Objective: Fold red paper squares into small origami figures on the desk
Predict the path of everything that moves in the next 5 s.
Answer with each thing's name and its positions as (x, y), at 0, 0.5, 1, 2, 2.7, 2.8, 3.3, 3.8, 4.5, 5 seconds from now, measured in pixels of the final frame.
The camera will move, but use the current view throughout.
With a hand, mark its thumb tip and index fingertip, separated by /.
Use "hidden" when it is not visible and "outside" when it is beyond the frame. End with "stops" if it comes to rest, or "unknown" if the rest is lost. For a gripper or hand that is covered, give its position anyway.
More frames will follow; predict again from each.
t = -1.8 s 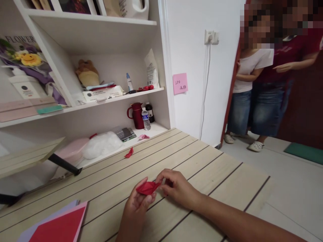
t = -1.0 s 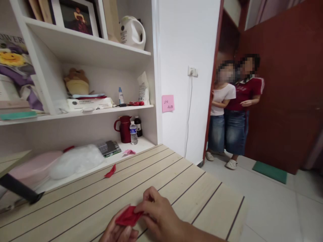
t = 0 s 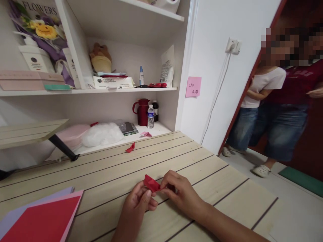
red origami figure: (151, 184) (153, 182) (151, 186) (152, 190) (153, 191) (152, 191) (150, 187) (150, 185) (148, 185) (150, 190)
left hand: (152, 189)/(151, 184) (148, 194)/(151, 187) (153, 196)/(156, 196) (153, 200)/(156, 196) (152, 200)/(156, 196) (151, 200)/(155, 196) (148, 198)/(152, 195) (152, 195)/(154, 193) (146, 191)/(150, 192) (141, 189)/(142, 184)
right hand: (163, 189)/(162, 191) (165, 186)/(163, 189) (164, 190)/(161, 194) (165, 193)/(163, 199) (165, 194)/(169, 200) (165, 193)/(167, 198) (165, 188)/(165, 183) (163, 188)/(163, 182) (164, 191)/(160, 181) (163, 193)/(157, 179)

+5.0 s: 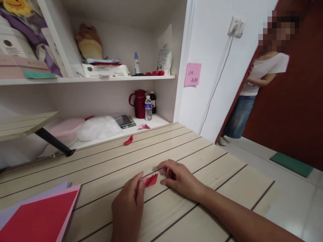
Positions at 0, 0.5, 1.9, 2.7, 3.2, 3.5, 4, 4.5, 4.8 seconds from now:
left hand: (141, 181)/(142, 175) (120, 175)/(124, 175) (148, 185)/(135, 164) (143, 178)/(144, 170) (151, 188)/(149, 173) (149, 190)/(150, 176) (149, 186)/(147, 174) (150, 187)/(148, 175) (149, 187)/(150, 175)
right hand: (163, 183)/(157, 169) (163, 180)/(157, 170) (161, 179)/(158, 182) (161, 179)/(157, 183) (158, 182)/(155, 183) (161, 181)/(155, 177) (162, 181)/(160, 185) (162, 182)/(159, 185) (161, 184)/(156, 184)

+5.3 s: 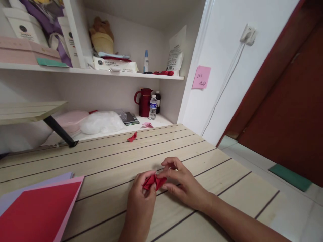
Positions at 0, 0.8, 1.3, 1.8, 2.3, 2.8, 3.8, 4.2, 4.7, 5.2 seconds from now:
red origami figure: (154, 182) (156, 180) (161, 177) (161, 180) (161, 176) (162, 178) (163, 181) (164, 180) (153, 171) (165, 171)
left hand: (154, 183)/(155, 172) (157, 183)/(153, 169) (155, 183)/(160, 176) (156, 184)/(162, 183) (158, 184)/(161, 177) (160, 182)/(160, 180) (158, 185)/(163, 185) (162, 184)/(166, 184) (151, 177)/(154, 175) (161, 183)/(163, 174)
right hand: (163, 188)/(157, 179) (161, 187)/(163, 185) (166, 181)/(166, 184) (169, 183)/(169, 187) (172, 178)/(170, 183) (169, 179)/(171, 184) (168, 182)/(168, 181) (173, 179)/(170, 185) (167, 176)/(168, 156) (168, 163)/(175, 174)

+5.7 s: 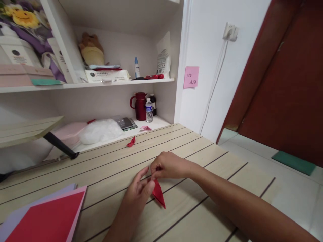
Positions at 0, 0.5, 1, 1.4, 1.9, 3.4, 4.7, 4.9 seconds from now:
red origami figure: (157, 192) (148, 194) (140, 181) (142, 180) (142, 182) (141, 183) (142, 185) (137, 182)
left hand: (151, 179)/(148, 169) (149, 187)/(147, 185) (140, 176)/(138, 176) (142, 178)/(140, 175) (139, 181)/(143, 177) (137, 181)/(140, 176) (142, 179)/(142, 177) (136, 178)/(136, 176)
right hand: (154, 179)/(158, 180) (142, 177)/(147, 178) (142, 189)/(139, 175) (146, 182)/(140, 173) (145, 181)/(141, 168) (147, 185)/(152, 190) (145, 176)/(144, 169) (148, 170)/(146, 167)

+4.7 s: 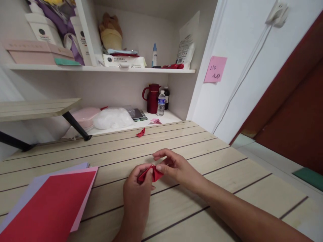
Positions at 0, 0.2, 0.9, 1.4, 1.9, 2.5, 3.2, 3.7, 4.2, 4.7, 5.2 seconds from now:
red origami figure: (151, 174) (146, 171) (152, 175) (151, 175) (150, 174) (146, 165) (158, 179) (159, 188) (158, 182) (156, 169) (155, 163)
left hand: (152, 169)/(152, 166) (146, 167)/(146, 165) (151, 169)/(152, 167) (148, 167)/(151, 166) (144, 168)/(147, 164) (150, 164)/(150, 161) (157, 177)/(159, 183) (148, 172)/(149, 174) (153, 171)/(155, 168) (160, 174)/(158, 167) (161, 171)/(162, 169)
right hand: (156, 166)/(155, 160) (160, 161)/(157, 158) (159, 180)/(149, 172) (159, 179)/(152, 176) (158, 174)/(157, 176) (151, 176)/(151, 178) (160, 174)/(151, 164) (162, 178)/(152, 172) (164, 174)/(163, 175) (166, 167)/(169, 168) (160, 168)/(161, 166)

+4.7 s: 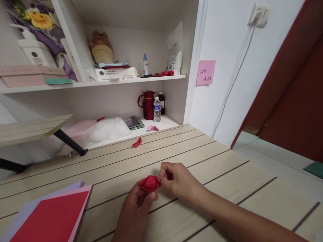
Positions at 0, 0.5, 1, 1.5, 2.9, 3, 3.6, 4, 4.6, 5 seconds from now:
red origami figure: (150, 184) (148, 178) (147, 184) (149, 187) (151, 190) (150, 189) (151, 188) (155, 188) stops
left hand: (154, 190)/(153, 181) (154, 187)/(156, 183) (157, 191)/(156, 179) (154, 188)/(156, 185) (158, 190)/(159, 187) (158, 190)/(159, 187) (154, 186)/(155, 185) (151, 183)/(155, 184) (150, 187)/(157, 186) (152, 192)/(159, 187)
right hand: (161, 181)/(163, 182) (153, 184)/(153, 181) (154, 188)/(152, 193) (154, 187)/(150, 188) (157, 183)/(151, 181) (156, 184)/(152, 183) (159, 184)/(151, 180) (159, 183)/(153, 186) stops

